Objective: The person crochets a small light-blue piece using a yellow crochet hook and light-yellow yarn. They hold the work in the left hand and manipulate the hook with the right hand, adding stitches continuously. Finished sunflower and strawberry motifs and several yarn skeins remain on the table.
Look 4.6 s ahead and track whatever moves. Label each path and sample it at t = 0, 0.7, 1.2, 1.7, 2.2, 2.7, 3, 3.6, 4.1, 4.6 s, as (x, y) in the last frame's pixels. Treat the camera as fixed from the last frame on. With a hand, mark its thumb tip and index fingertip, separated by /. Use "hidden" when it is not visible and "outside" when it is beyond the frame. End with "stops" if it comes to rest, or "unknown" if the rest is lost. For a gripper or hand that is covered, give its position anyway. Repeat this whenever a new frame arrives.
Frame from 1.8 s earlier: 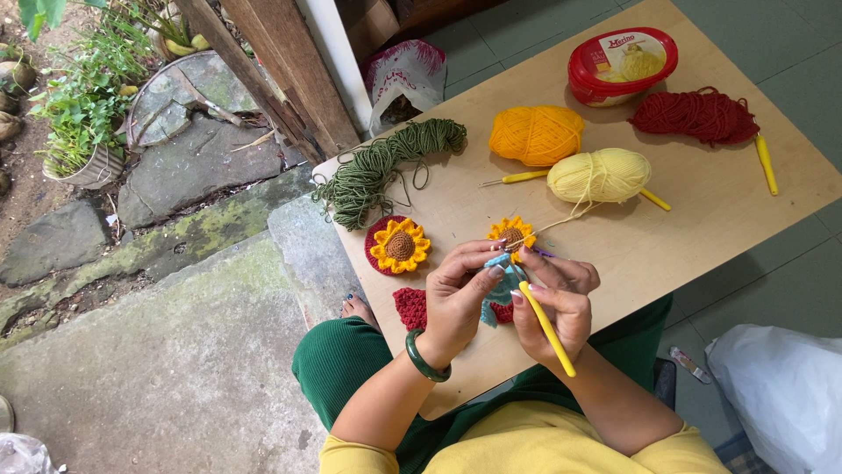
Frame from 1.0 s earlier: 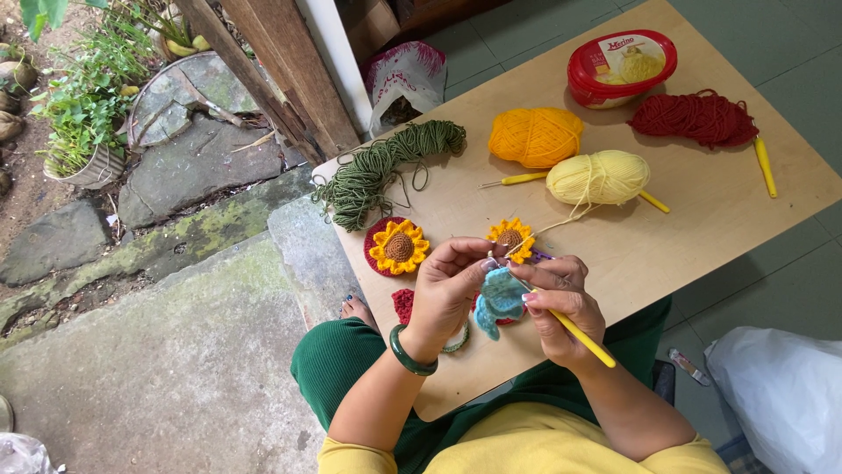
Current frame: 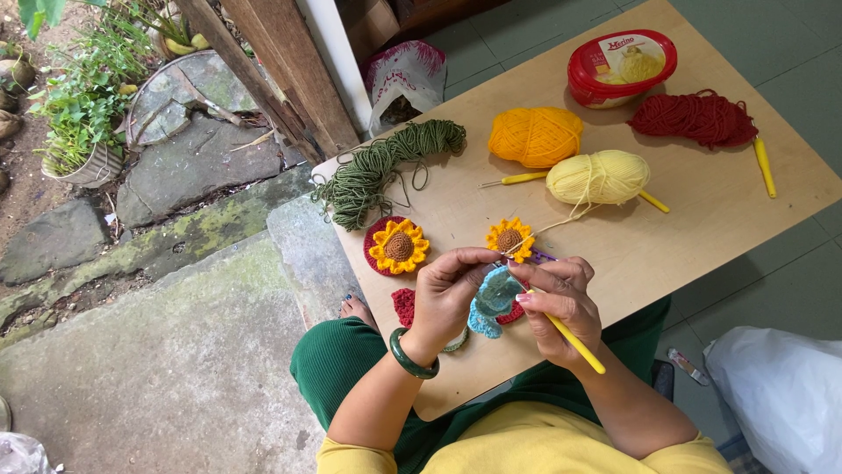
yellow crochet hook: (559, 324) (556, 332) (584, 296) (578, 319) (584, 313) (583, 294) (581, 316) (593, 304) (576, 330) (577, 346)
light-blue crochet piece: (493, 299) (499, 303) (509, 300) (508, 304) (503, 304) (512, 303) (513, 305) (521, 310) (503, 322) (505, 330)
left hand: (494, 264)/(497, 251) (495, 275)/(498, 244) (503, 284)/(501, 283) (512, 280)/(514, 270) (501, 273)/(509, 278) (508, 282)/(515, 282) (511, 289)/(511, 287) (518, 304)/(521, 280) (507, 295)/(521, 277) (518, 313)/(529, 283)
right hand: (526, 308)/(519, 303) (527, 316)/(521, 316) (559, 299)/(565, 303) (547, 309)/(537, 312) (550, 307)/(538, 311) (555, 293)/(548, 291) (545, 305)/(529, 303) (572, 305)/(563, 311) (541, 324)/(535, 317) (532, 340)/(522, 332)

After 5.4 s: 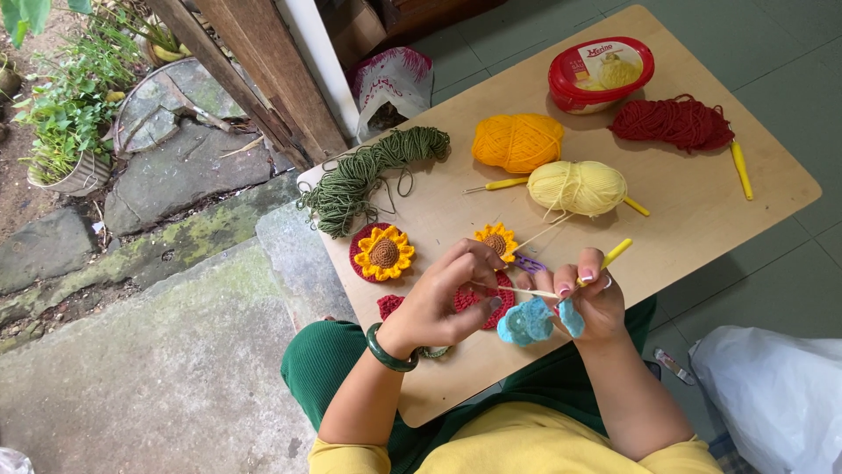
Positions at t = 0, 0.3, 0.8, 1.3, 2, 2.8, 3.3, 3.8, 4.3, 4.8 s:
yellow crochet hook: (592, 271) (586, 262) (592, 295) (596, 290) (593, 299) (589, 305) (568, 323) (575, 316) (591, 293) (590, 295)
light-blue crochet piece: (533, 321) (532, 304) (527, 299) (525, 298) (523, 305) (521, 308) (524, 300) (523, 301) (521, 305) (517, 311)
left hand: (496, 303)/(497, 287) (480, 272)/(504, 257) (513, 289)/(516, 250) (495, 282)/(513, 256) (517, 291)/(517, 256) (519, 290)/(518, 262) (521, 285)/(524, 264) (519, 285)/(512, 261) (526, 289)/(517, 240) (520, 290)/(515, 246)
right hand: (601, 281)/(591, 283) (591, 267)/(579, 268) (567, 297)/(552, 287) (567, 287)/(554, 286) (560, 295)/(546, 297) (556, 296)/(542, 300) (539, 293)/(528, 293) (547, 301)/(536, 294) (571, 293)/(560, 289) (570, 295)/(553, 292)

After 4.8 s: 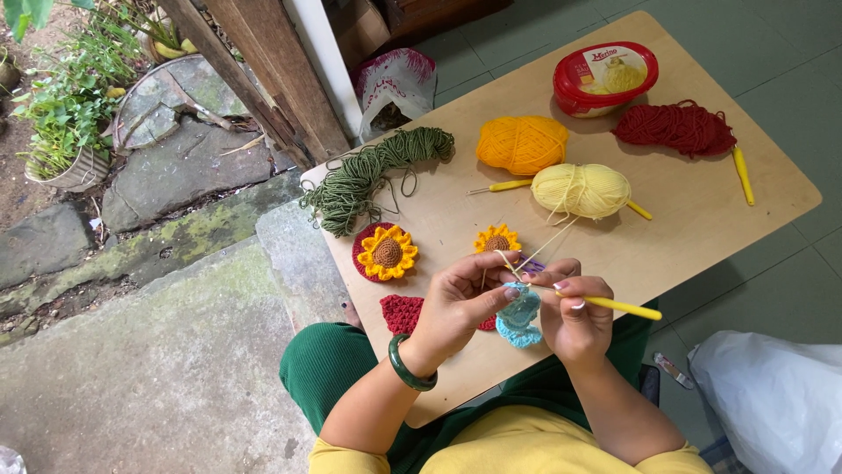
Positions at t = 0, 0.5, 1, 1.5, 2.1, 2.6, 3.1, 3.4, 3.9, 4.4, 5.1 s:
yellow crochet hook: (592, 300) (597, 318) (597, 330) (587, 344) (576, 356) (576, 356) (594, 349) (600, 351) (589, 365) stops
light-blue crochet piece: (518, 315) (508, 317) (510, 321) (509, 322) (519, 319) (527, 308) (521, 327) (511, 327) (527, 316) (534, 325) (531, 323)
left hand: (522, 294)/(517, 250) (518, 293)/(514, 251) (524, 303)/(521, 261) (514, 295)/(515, 271) (521, 299)/(521, 271) (523, 300)/(524, 272) (525, 325)/(527, 283) (526, 326)/(530, 297) (522, 321)/(528, 305) (518, 311)/(527, 295) (530, 319)/(529, 291)
right hand: (571, 300)/(555, 297) (576, 323)/(554, 314) (570, 332)/(553, 323) (551, 337)/(541, 326) (544, 330)/(536, 327) (544, 333)/(540, 330) (575, 349)/(568, 348) (576, 352)/(571, 351) (552, 346)/(551, 346) (568, 342)/(561, 340) (559, 341)/(554, 339)

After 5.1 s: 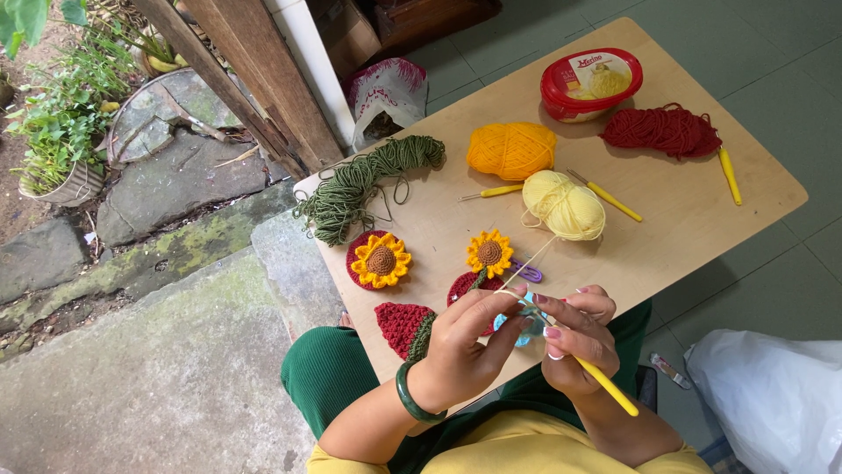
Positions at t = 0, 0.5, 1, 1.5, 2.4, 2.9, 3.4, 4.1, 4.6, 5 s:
yellow crochet hook: (583, 361) (581, 351) (586, 344) (598, 316) (590, 329) (567, 351) (593, 329) (604, 309) (597, 311) (596, 310)
light-blue crochet piece: (524, 323) (533, 327) (503, 316) (503, 323) (506, 329) (519, 313) (511, 323) stops
left hand: (523, 319)/(520, 291) (524, 325)/(526, 285) (508, 303)/(509, 273) (514, 305)/(513, 268) (528, 318)/(529, 282) (526, 306)/(518, 271) (527, 312)/(523, 274) (522, 319)/(529, 287) (527, 317)/(529, 280) (529, 315)/(533, 279)
right hand: (553, 341)/(548, 338) (555, 340)/(551, 337) (558, 339)/(545, 335) (579, 315)/(559, 309) (561, 323)/(550, 325) (548, 327)/(541, 331) (568, 323)/(557, 325) (593, 314)/(578, 311) (575, 313)/(562, 313) (577, 312)/(565, 309)

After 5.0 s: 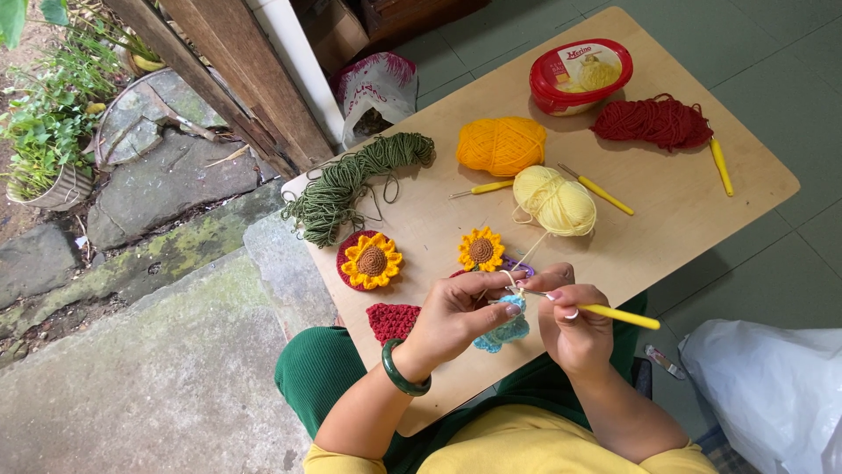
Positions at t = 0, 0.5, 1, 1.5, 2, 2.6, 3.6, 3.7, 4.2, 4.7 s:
yellow crochet hook: (588, 307) (589, 300) (594, 297) (602, 345) (590, 356) (574, 377) (579, 358) (583, 357) (598, 311) (592, 309)
left hand: (521, 313)/(524, 277) (513, 303)/(518, 276) (508, 306)/(508, 285) (516, 311)/(515, 287) (512, 312)/(513, 289) (517, 313)/(514, 302) (521, 323)/(518, 280) (517, 317)/(512, 278) (505, 303)/(506, 279) (516, 310)/(519, 283)
right hand: (569, 309)/(557, 306) (573, 303)/(559, 304) (584, 305)/(566, 305) (568, 353)/(553, 339) (553, 354)/(542, 342) (542, 345)/(537, 347) (542, 344)/(535, 343) (548, 343)/(536, 341) (582, 319)/(555, 312) (575, 312)/(565, 309)

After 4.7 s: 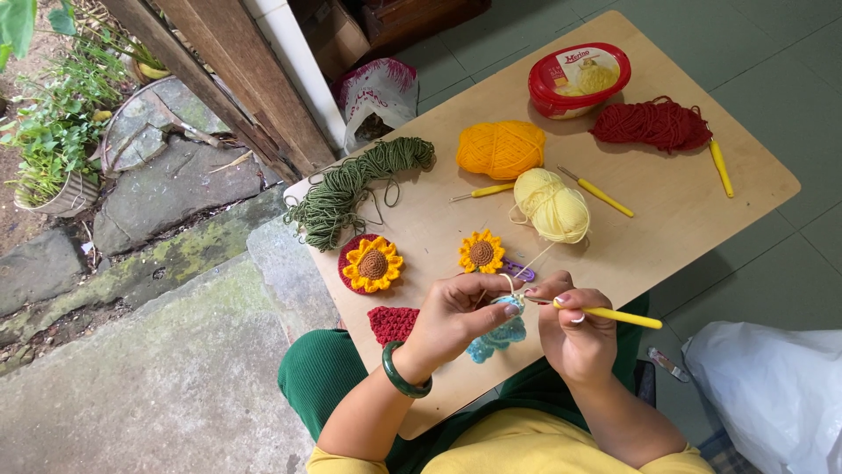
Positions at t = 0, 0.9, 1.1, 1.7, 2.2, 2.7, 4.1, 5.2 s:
yellow crochet hook: (591, 311) (577, 352) (588, 329) (595, 321) (600, 316) (588, 300) (589, 310) (593, 293)
light-blue crochet piece: (499, 330) (518, 335) (509, 330) (501, 332) (496, 334) (499, 330) (498, 329) (492, 318)
left hand: (515, 312)/(518, 285) (521, 318)/(524, 291) (525, 308)/(518, 275) (519, 310)/(516, 284) (516, 314)/(516, 289) (525, 312)/(524, 277) (533, 316)/(529, 275) (515, 303)/(512, 270)
right hand: (574, 313)/(563, 311) (552, 331)/(542, 337) (561, 316)/(549, 325) (576, 321)/(566, 326) (585, 319)/(574, 323) (571, 302)/(555, 296) (561, 310)/(547, 303) (575, 298)/(554, 294)

